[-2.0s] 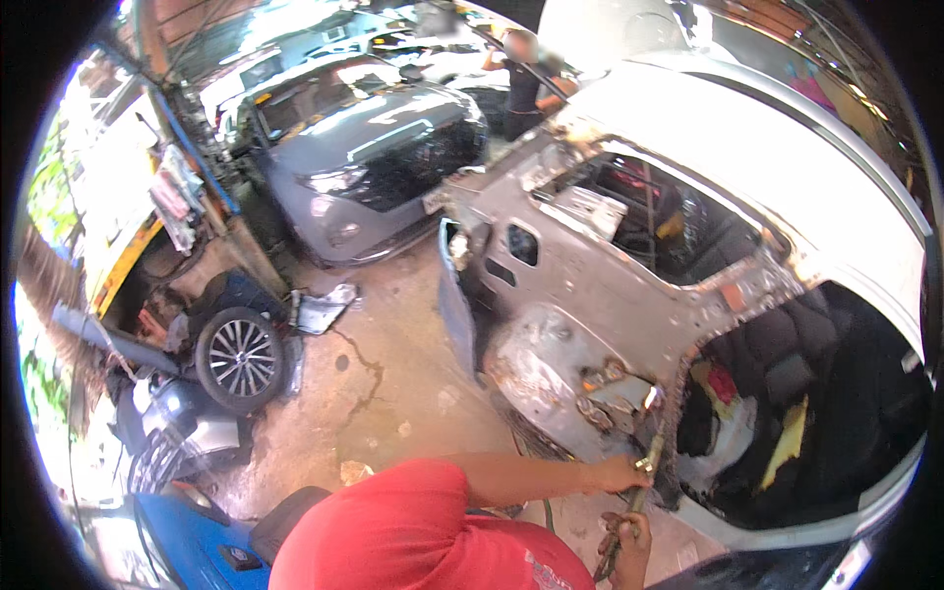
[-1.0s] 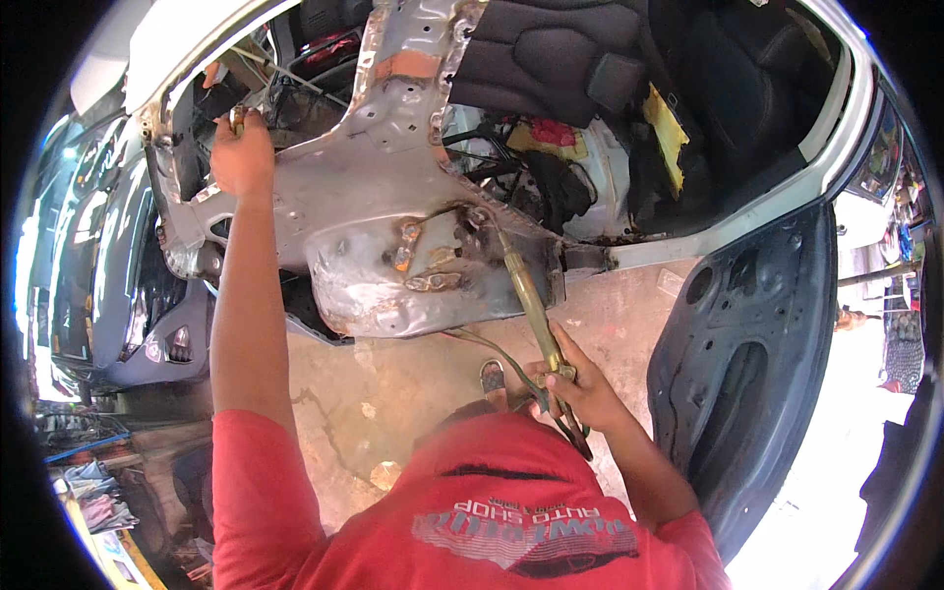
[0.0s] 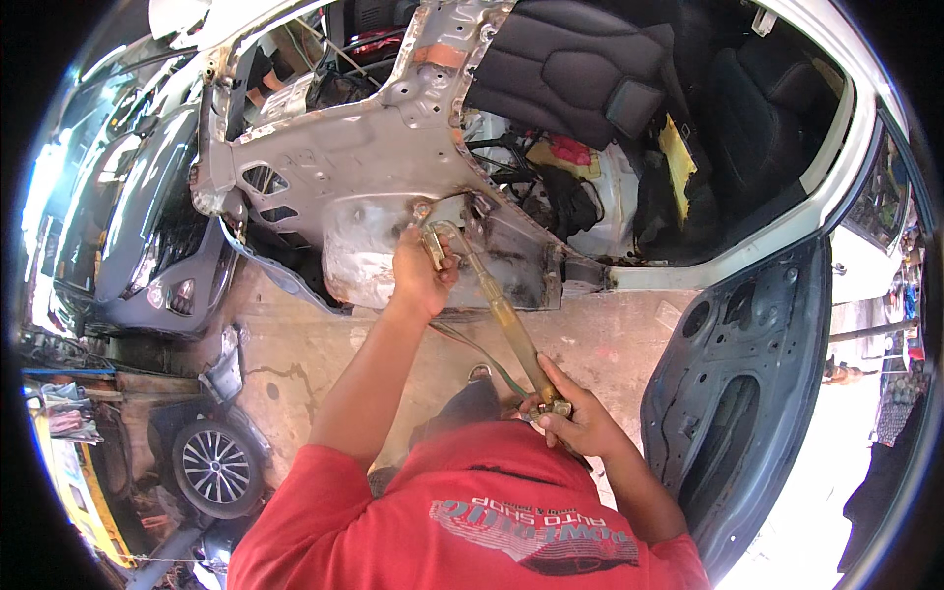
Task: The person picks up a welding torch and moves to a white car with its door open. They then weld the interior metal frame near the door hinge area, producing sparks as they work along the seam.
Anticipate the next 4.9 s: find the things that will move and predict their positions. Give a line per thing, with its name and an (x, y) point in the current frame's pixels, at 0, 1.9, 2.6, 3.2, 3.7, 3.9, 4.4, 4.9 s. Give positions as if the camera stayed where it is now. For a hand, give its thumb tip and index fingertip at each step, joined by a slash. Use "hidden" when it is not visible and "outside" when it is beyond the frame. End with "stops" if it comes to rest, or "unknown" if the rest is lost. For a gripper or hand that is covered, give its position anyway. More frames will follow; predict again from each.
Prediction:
brass gas welding torch: (519, 339) (485, 306) (469, 310) (492, 320) (490, 315) stops
small gold lighter: (435, 248) hidden (235, 113) (272, 97) stops
right hand: (540, 421)/(542, 356) (481, 371)/(498, 306) (472, 376)/(477, 314) (488, 387)/(507, 325) (494, 382)/(509, 327) (492, 378)/(508, 323) (493, 379)/(507, 325) (488, 387)/(506, 320)

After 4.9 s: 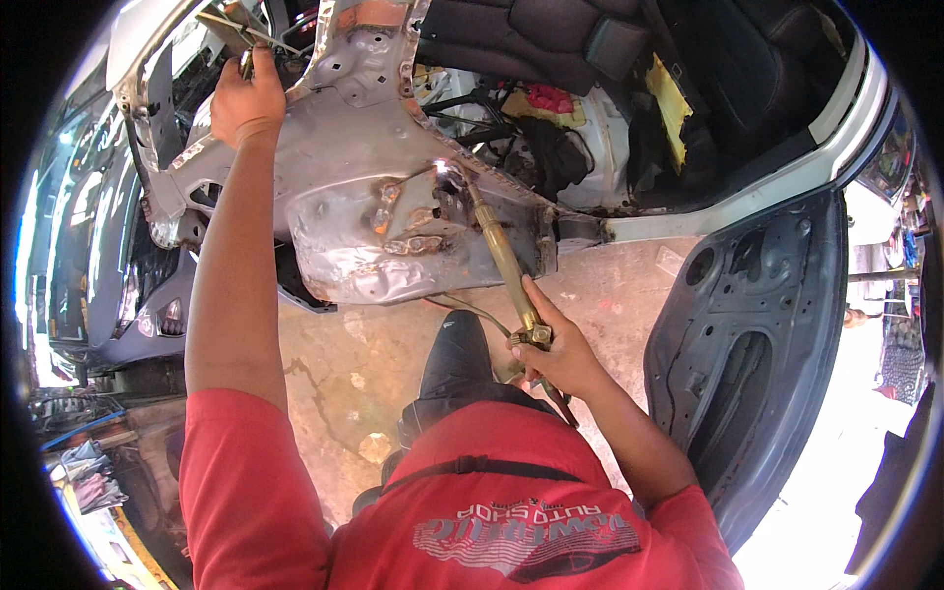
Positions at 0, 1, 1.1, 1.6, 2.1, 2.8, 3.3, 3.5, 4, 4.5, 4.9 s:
brass gas welding torch: (509, 270) (510, 268) (511, 270) (510, 274) (474, 279) (487, 281) stops
small gold lighter: (246, 63) (248, 64) (251, 61) (248, 60) (206, 101) (229, 83) stops
left hand: (267, 44)/(237, 61) (267, 44)/(242, 60) (271, 43)/(244, 58) (271, 43)/(241, 57) (241, 88)/(213, 85) (248, 74)/(216, 84) (240, 69)/(219, 80) stops
right hand: (516, 351)/(529, 278) (516, 350)/(529, 277) (517, 349)/(530, 277) (520, 350)/(529, 277) (488, 352)/(499, 283) (492, 349)/(503, 290) stops

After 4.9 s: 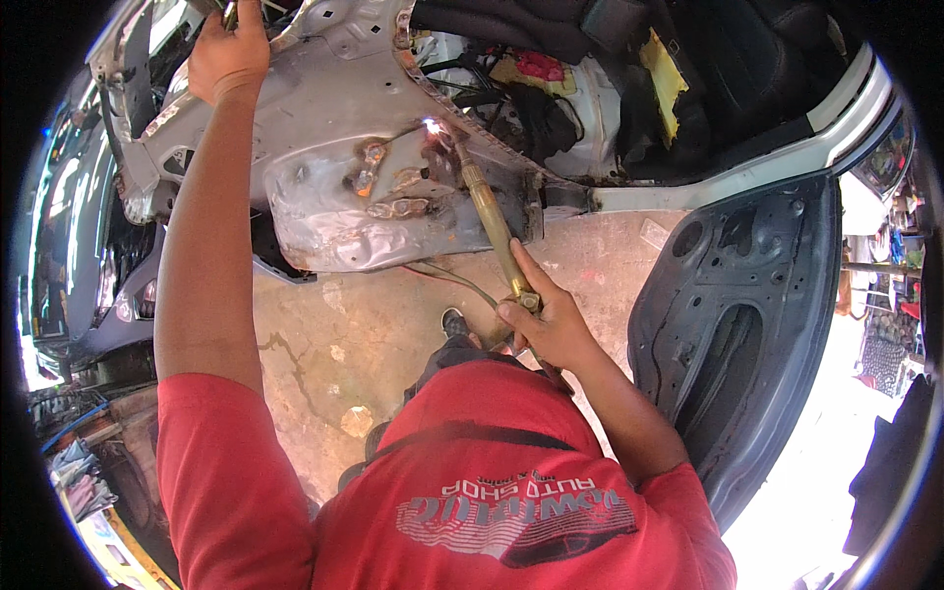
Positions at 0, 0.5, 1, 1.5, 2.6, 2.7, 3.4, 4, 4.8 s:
brass gas welding torch: (499, 237) (499, 239) (490, 238) (484, 246) stops
small gold lighter: (230, 15) (229, 17) (229, 16) (448, 228) (461, 208) (460, 207) (459, 206) (456, 206) (207, 72)
left hand: outside/(216, 16) outside/(216, 14) outside/(229, 11) (470, 232)/(463, 237) (486, 215)/(477, 226) (485, 215)/(477, 226) (485, 214)/(481, 223) (483, 212)/(475, 224) (251, 63)/(239, 57)
right hand: (503, 309)/(517, 245) (501, 312)/(516, 242) (493, 321)/(512, 248) (481, 331)/(503, 258) (485, 325)/(503, 253) (484, 323)/(503, 251) (484, 321)/(503, 249) (490, 322)/(500, 254) (487, 314)/(505, 249)

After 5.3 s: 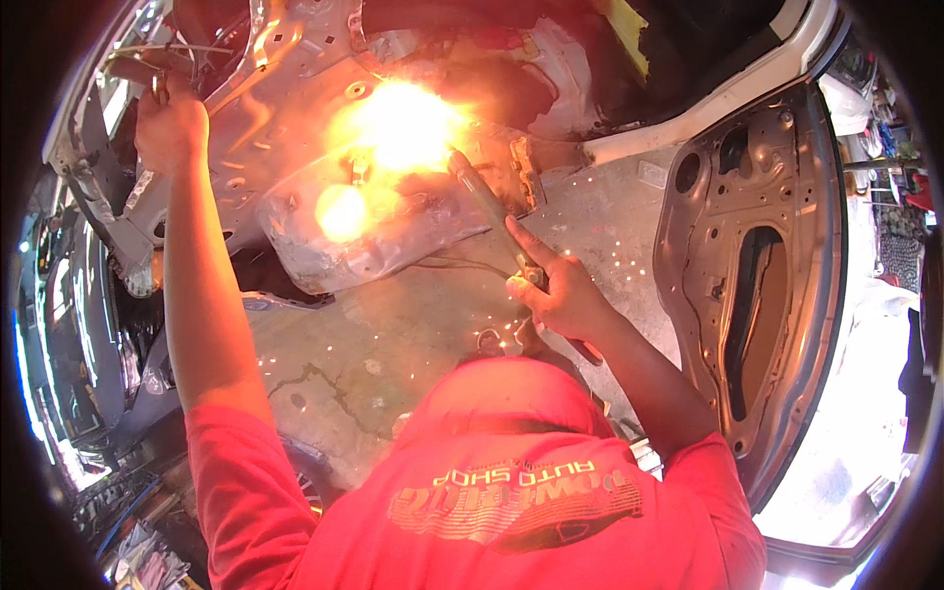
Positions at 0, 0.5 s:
left hand: (179, 69)/(158, 83) (167, 77)/(144, 101)

